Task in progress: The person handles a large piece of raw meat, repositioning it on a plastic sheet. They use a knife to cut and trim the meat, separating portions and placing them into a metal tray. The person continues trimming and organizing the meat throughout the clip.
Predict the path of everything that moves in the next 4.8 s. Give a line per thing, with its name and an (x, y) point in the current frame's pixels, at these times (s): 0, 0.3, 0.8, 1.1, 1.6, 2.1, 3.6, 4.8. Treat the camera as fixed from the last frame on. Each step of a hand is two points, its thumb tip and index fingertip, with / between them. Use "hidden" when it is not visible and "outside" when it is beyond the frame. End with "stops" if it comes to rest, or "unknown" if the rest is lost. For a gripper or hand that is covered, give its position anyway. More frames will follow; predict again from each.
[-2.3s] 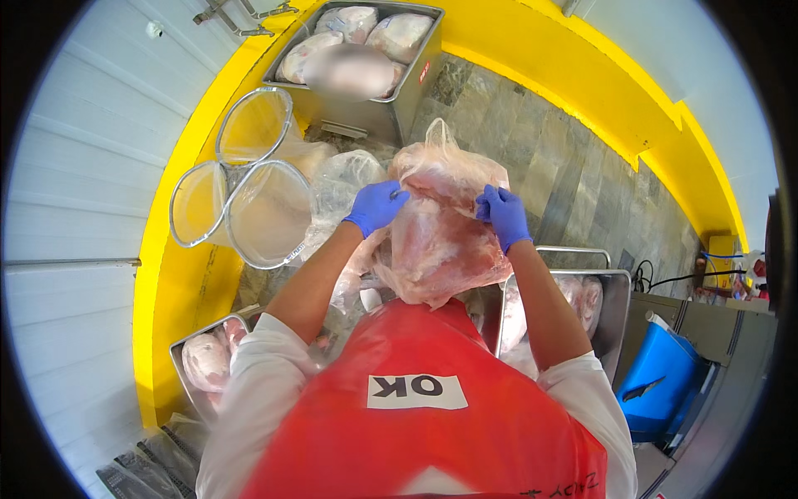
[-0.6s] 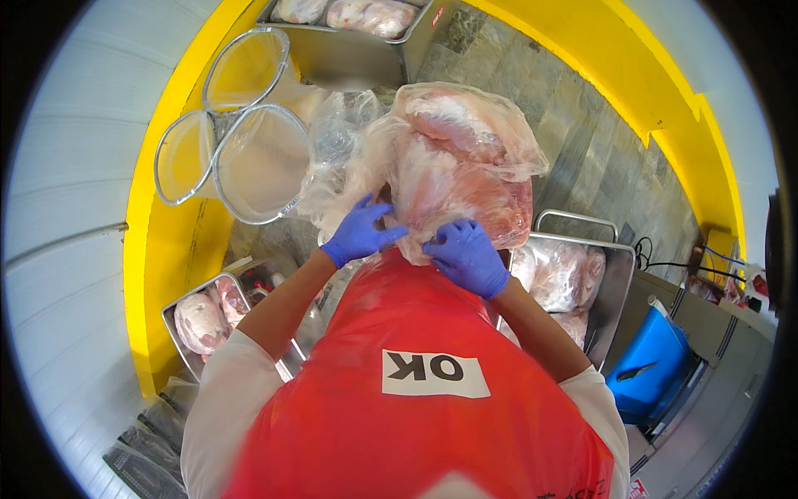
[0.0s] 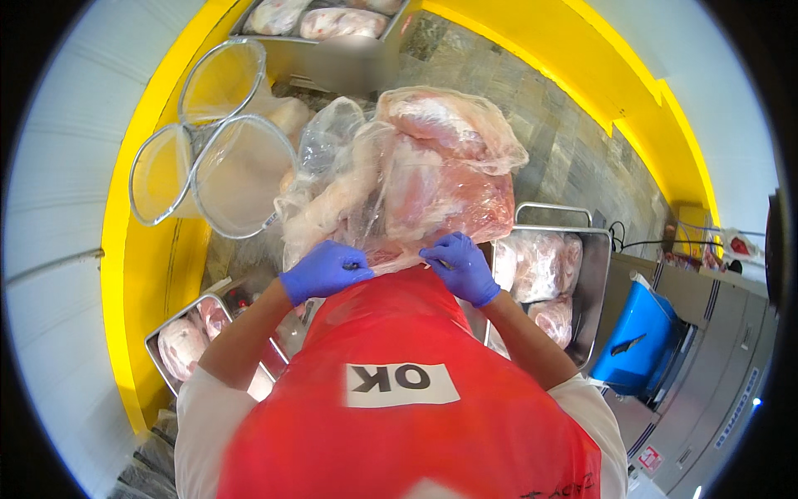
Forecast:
left hand: (370, 276)/(361, 274) (358, 272)/(351, 269) (387, 152)/(372, 159) (337, 138)/(326, 146) (377, 137)/(372, 116) (333, 119)/(329, 122) (390, 286)/(391, 271) (376, 178)/(345, 164)
right hand: (431, 264)/(426, 258) (444, 270)/(444, 264) (465, 226)/(477, 194) (462, 232)/(475, 193) (468, 235)/(474, 192) (471, 236)/(476, 191) (432, 256)/(436, 240) (491, 181)/(522, 162)

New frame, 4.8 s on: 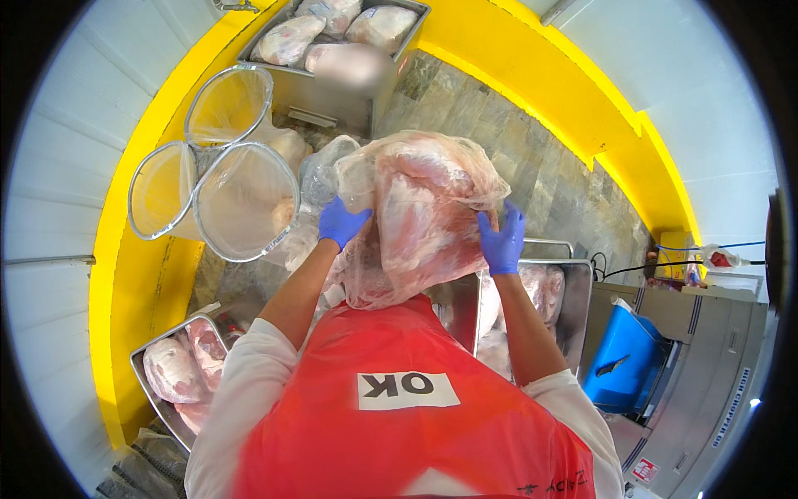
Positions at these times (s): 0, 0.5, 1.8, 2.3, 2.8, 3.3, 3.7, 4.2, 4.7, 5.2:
large piece of raw meat: (431, 215) (420, 213) (431, 222) (413, 228) (305, 232) (307, 228) (310, 229) (313, 229) (300, 232) (313, 229)
clear plastic meat wrapping: (354, 215) (351, 219) (356, 242) (336, 234) (232, 219) (230, 230) (229, 256) (248, 261) (246, 266) (262, 242)
left hand: (371, 213)/(342, 197) (363, 211)/(340, 208) (367, 217)/(368, 218) (339, 229)/(338, 234) (227, 220)/(227, 226) (238, 167)/(245, 171) (226, 239)/(226, 243) (255, 219)/(261, 227) (261, 223)/(263, 228) (263, 198)/(255, 202)
right hand: (477, 217)/(507, 199) (455, 191)/(491, 169) (483, 206)/(474, 207) (467, 202)/(455, 205) (358, 204)/(353, 205) (356, 206)/(366, 202) (364, 201)/(379, 196) (394, 188)/(396, 189) (350, 195)/(364, 148) (303, 117)/(312, 117)

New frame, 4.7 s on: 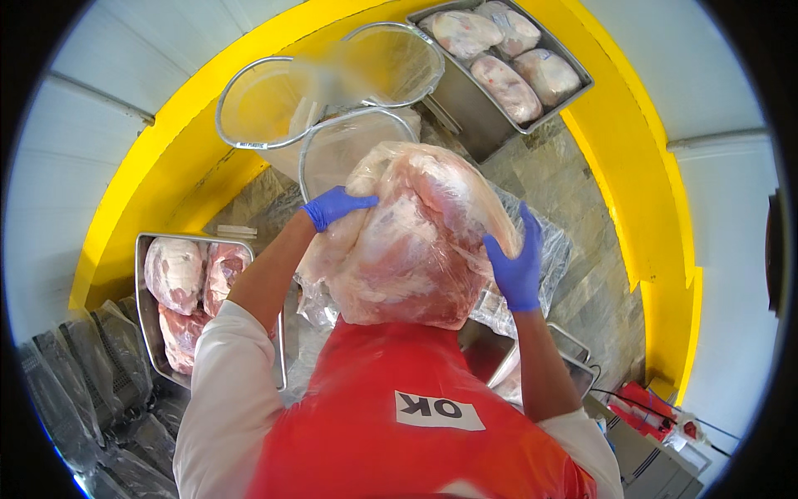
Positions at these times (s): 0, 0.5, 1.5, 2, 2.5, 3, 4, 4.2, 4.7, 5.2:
large piece of raw meat: (415, 237) (423, 237) (428, 240) (471, 260) (535, 280) (538, 284) (556, 290) (552, 288) (541, 289) (540, 286)
clear plastic meat wrapping: (340, 235) (361, 216) (354, 222) (403, 243) (423, 236) (417, 252) (450, 253) (469, 259) (481, 245) (481, 232)
left hand: (377, 201)/(367, 201) (394, 179)/(376, 173) (374, 185)/(375, 193) (469, 203)/(451, 198) (421, 202)/(407, 197) (455, 232)/(431, 231) (476, 211)/(447, 192) (490, 237)/(476, 205) (477, 260)/(477, 231) (511, 289)/(519, 256)
right hand: (489, 239)/(525, 206) (475, 130)/(480, 134) (446, 261)/(499, 240) (516, 263)/(524, 247) (566, 296)/(566, 281) (584, 299)/(563, 289) (519, 289)/(546, 270) (523, 283)/(537, 273) (599, 316)/(600, 315) (585, 260)/(584, 262)

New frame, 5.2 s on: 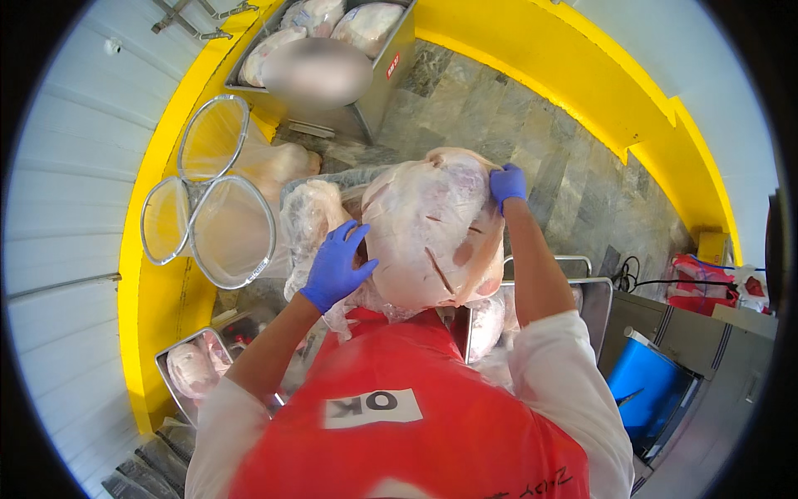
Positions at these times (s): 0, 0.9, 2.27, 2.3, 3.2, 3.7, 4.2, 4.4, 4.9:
large piece of raw meat: (433, 232) (419, 231) (431, 231) (431, 232) (347, 245) (329, 252) (328, 244) (327, 243) (340, 245)
clear plastic meat wrapping: (315, 231) (333, 248) (320, 245) (320, 245) (375, 223) (406, 207) (377, 244) (390, 214) (389, 227)
left hand: (373, 262)/(364, 226) (352, 250)/(346, 219) (399, 274)/(363, 245) (398, 273)/(362, 246) (326, 253)/(339, 241) (299, 292)/(263, 243) (338, 305)/(288, 250) (333, 306)/(284, 251) (331, 304)/(282, 250)
right hand: (488, 169)/(493, 170) (523, 259)/(527, 257) (480, 200)/(468, 198) (483, 200)/(471, 198) (348, 238)/(358, 226) (437, 163)/(446, 160) (337, 206)/(346, 187) (403, 129)/(405, 129) (353, 171)/(356, 153)

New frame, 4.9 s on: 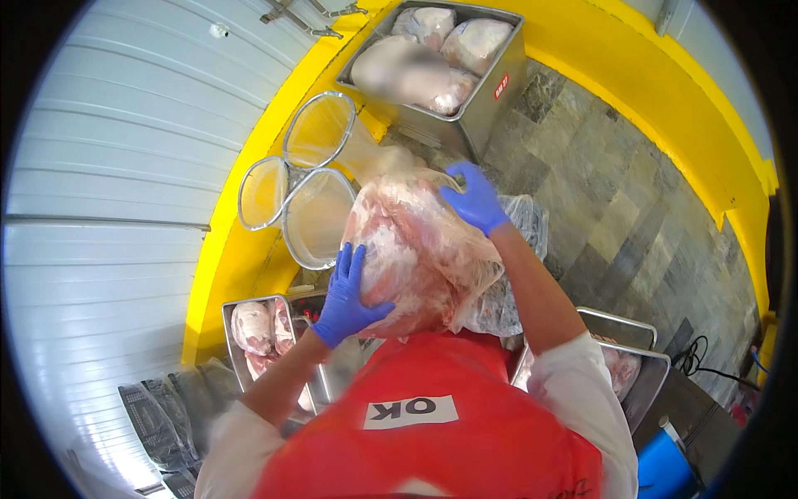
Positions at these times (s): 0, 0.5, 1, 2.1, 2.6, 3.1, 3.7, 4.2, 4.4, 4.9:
large piece of raw meat: (414, 256) (412, 250) (435, 252) (430, 252) (425, 257) (429, 262) (429, 261) (441, 260) (433, 262) (428, 263)
clear plastic meat wrapping: (470, 249) (462, 243) (478, 261) (486, 258) (488, 267) (487, 265) (490, 258) (507, 244) (494, 250) (489, 258)
left hand: (389, 306)/(359, 246) (393, 302)/(361, 248) (388, 278)/(383, 220) (413, 269)/(399, 208) (422, 263)/(411, 204) (432, 259)/(416, 203) (431, 252)/(418, 198) stops
right hand: (443, 189)/(450, 172) (424, 169)/(425, 174) (502, 217)/(497, 223) (468, 209)/(469, 212) (473, 219)/(476, 218) (472, 218)/(484, 225) (483, 214)/(493, 200) (494, 195)/(496, 197) (489, 210)/(487, 220) (502, 229)/(498, 237)

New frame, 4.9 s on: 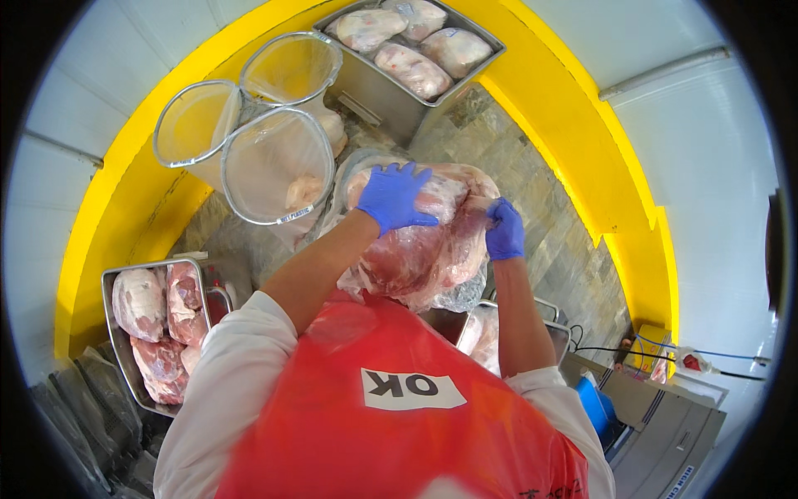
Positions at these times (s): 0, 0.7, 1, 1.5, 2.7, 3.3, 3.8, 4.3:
large piece of raw meat: (418, 232) (437, 230) (428, 228) (433, 234) (443, 229) (423, 231) (430, 227) (414, 221)
clear plastic meat wrapping: (469, 235) (463, 243) (449, 240) (462, 248) (451, 257) (433, 202) (427, 206) (420, 217)
left hand: (434, 223)/(426, 170) (415, 217)/(415, 164) (398, 217)/(405, 165) (384, 216)/(399, 162) (427, 305)/(430, 266) (393, 160)/(399, 162) (394, 231)/(384, 229) (391, 287)/(391, 281)
right hand: (494, 212)/(490, 217) (491, 217)/(495, 197) (476, 236)/(474, 231) (468, 272)/(467, 268) (442, 257)/(426, 254) (460, 271)/(470, 263) (402, 283)/(409, 287) (399, 285)/(401, 285)

